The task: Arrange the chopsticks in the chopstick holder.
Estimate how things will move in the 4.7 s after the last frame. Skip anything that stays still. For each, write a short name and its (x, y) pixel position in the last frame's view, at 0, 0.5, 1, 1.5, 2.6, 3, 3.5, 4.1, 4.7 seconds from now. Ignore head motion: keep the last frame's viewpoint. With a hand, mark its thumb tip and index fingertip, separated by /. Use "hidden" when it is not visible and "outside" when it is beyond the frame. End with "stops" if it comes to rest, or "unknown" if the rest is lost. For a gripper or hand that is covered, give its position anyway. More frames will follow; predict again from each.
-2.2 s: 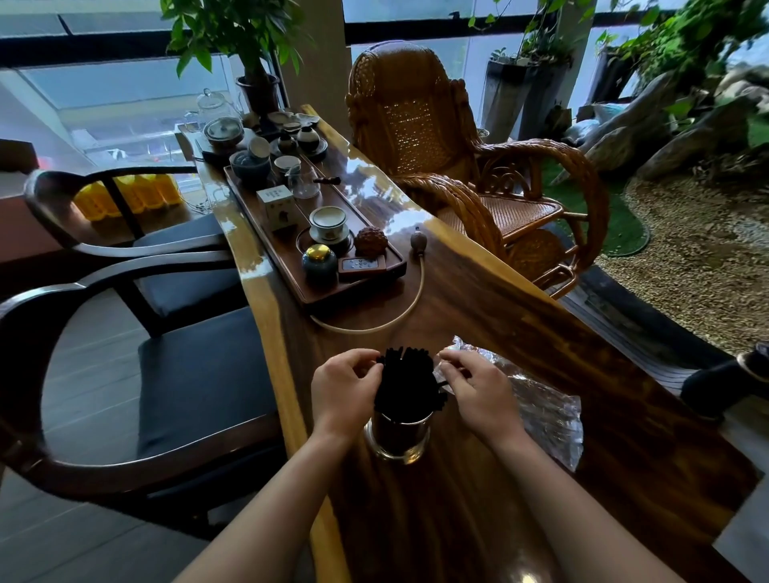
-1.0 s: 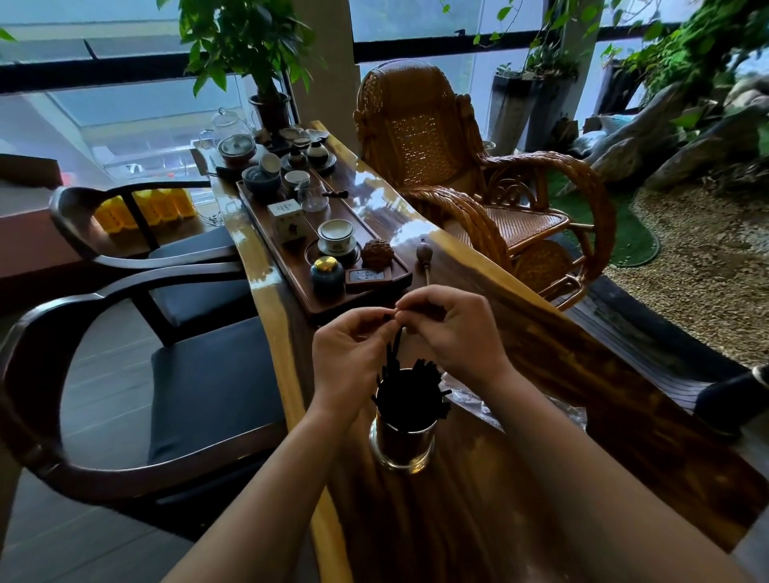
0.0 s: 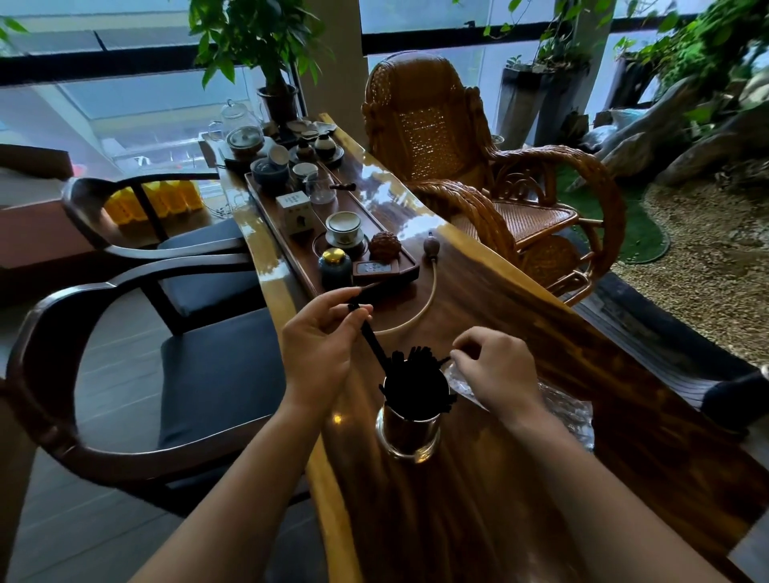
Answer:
pair of black chopsticks: (373, 341) (412, 338) (405, 337) (405, 337) (438, 366) (413, 374) hidden hidden hidden
left hand: (363, 311)/(360, 287) (412, 317)/(413, 297) (406, 319)/(403, 297) (405, 326)/(402, 302) (360, 393)/(361, 365) (400, 429)/(387, 392) (389, 394)/(379, 382) (390, 399)/(391, 376) (411, 415)/(415, 406)
right hand: (455, 352)/(451, 350) (414, 298)/(412, 296) (400, 309)/(404, 298) (400, 299)/(395, 297) (471, 343)/(467, 339) (423, 356)/(419, 357) (448, 374)/(446, 371) (456, 420)/(448, 381) (440, 407)/(440, 387)

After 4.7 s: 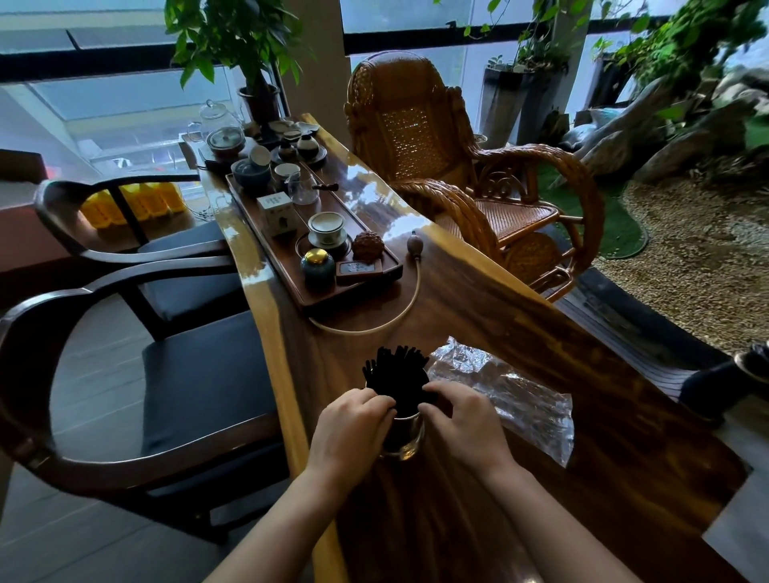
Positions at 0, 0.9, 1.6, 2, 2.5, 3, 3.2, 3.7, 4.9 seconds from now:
bundle of black chopsticks: (395, 379) (388, 381) (389, 390) (387, 394) (397, 382) stops
pair of black chopsticks: hidden hidden hidden hidden hidden (379, 350) (362, 349) (338, 331) (424, 323)
left hand: (392, 413)/(396, 403) (366, 379)/(365, 365) (367, 383)/(363, 368) (366, 385)/(364, 372) (375, 369)/(368, 352) (378, 339)/(382, 328) (349, 333)/(349, 321) (280, 329)/(281, 325) (325, 362)/(323, 358)
right hand: (421, 404)/(421, 384) (396, 375)/(394, 368) (376, 364)/(379, 358) (372, 361)/(372, 360) (388, 344)/(387, 341) (377, 325)/(371, 316) (393, 327)/(387, 322) (430, 322)/(406, 326) (457, 305)/(454, 307)

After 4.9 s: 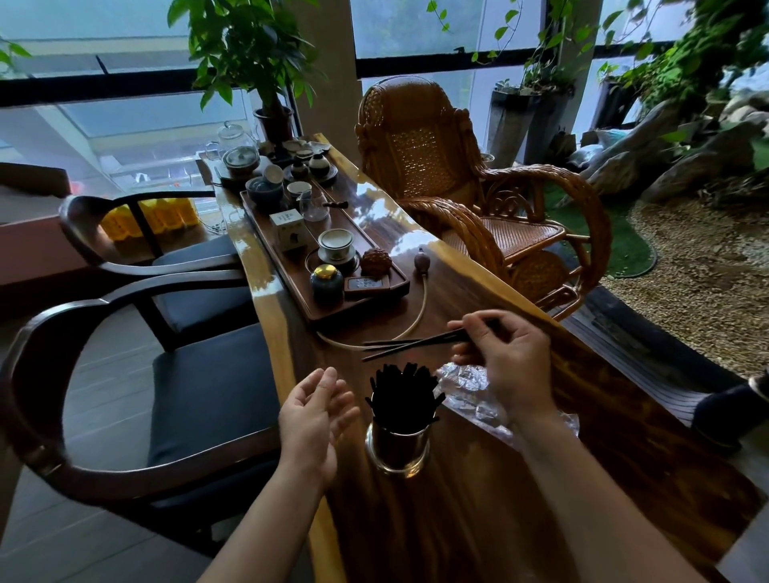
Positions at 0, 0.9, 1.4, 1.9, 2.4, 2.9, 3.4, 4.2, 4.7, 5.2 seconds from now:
pair of black chopsticks: (430, 340) (415, 372) hidden hidden hidden hidden hidden hidden hidden hidden
left hand: (333, 377)/(330, 372) (393, 418)/(375, 381) (389, 402)/(366, 371) (385, 412)/(366, 376) (388, 397)/(375, 362) (392, 386)/(391, 379) (386, 396)/(364, 362) (380, 383)/(378, 384) (378, 374)/(380, 386) (401, 455)/(372, 393)
right hand: (462, 323)/(459, 325) (404, 365)/(405, 361) (392, 387)/(398, 351) (430, 424)/(452, 390) (410, 387)/(423, 372) (397, 377)/(403, 386) (412, 381)/(424, 360) (423, 388)/(431, 361) (414, 362)/(416, 361) (429, 418)/(435, 372)

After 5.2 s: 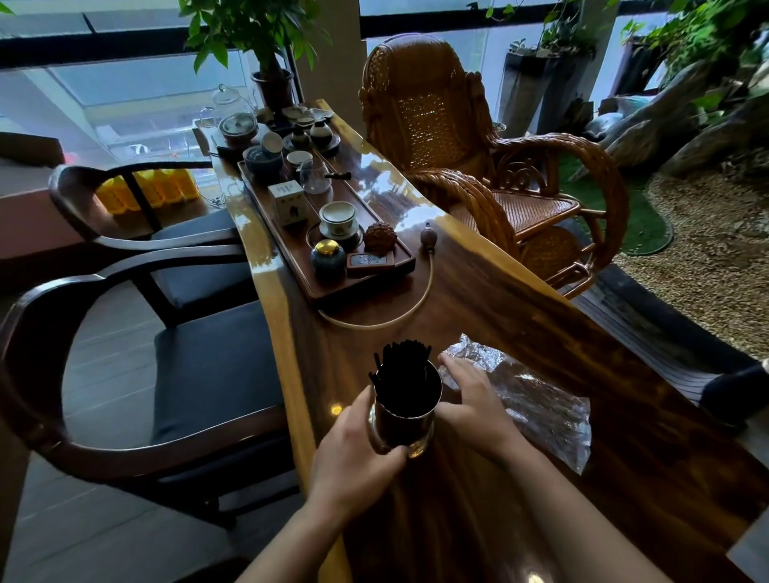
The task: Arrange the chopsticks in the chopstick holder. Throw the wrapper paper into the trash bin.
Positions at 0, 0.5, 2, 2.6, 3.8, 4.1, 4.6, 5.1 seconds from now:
clear plastic wrapper: (526, 398) (526, 398) (526, 398) (526, 398) (526, 398) (520, 393) (517, 419) (585, 442)
left hand: (405, 441)/(375, 377) (395, 366)/(376, 336) (387, 369)/(378, 362) (387, 362)/(384, 363) (387, 385)/(363, 348) (386, 408)/(362, 367) (432, 504)/(425, 466) (513, 424)/(499, 427)
right hand: (435, 403)/(441, 355) (428, 384)/(418, 361) (422, 387)/(417, 347) (415, 386)/(422, 344) (439, 380)/(443, 353) (503, 385)/(505, 364) (538, 406)/(544, 406) (588, 443)/(587, 441)

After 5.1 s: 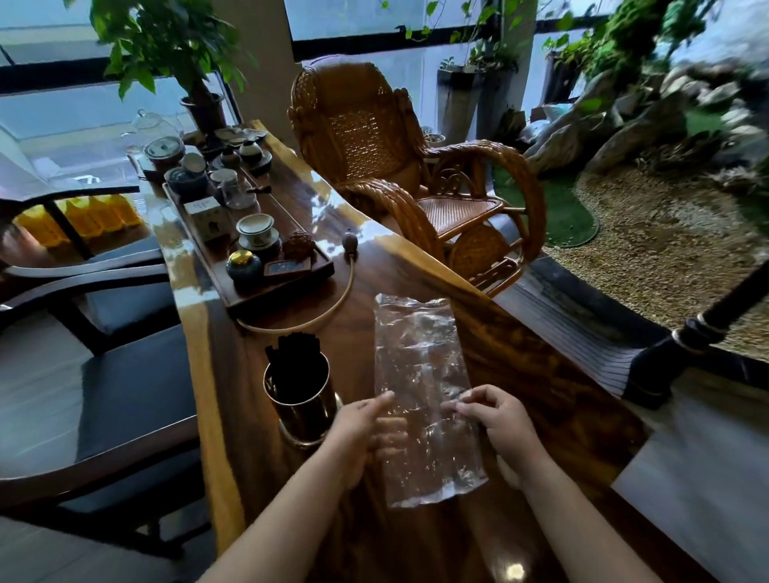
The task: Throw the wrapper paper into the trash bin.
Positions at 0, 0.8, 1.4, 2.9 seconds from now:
clear plastic wrapper: (424, 400) (357, 512) outside outside
left hand: (393, 399)/(389, 406) (288, 446)/(303, 463) outside outside
right hand: (457, 408)/(458, 407) (383, 437)/(386, 430) (228, 510)/(228, 486) (204, 524)/(208, 474)

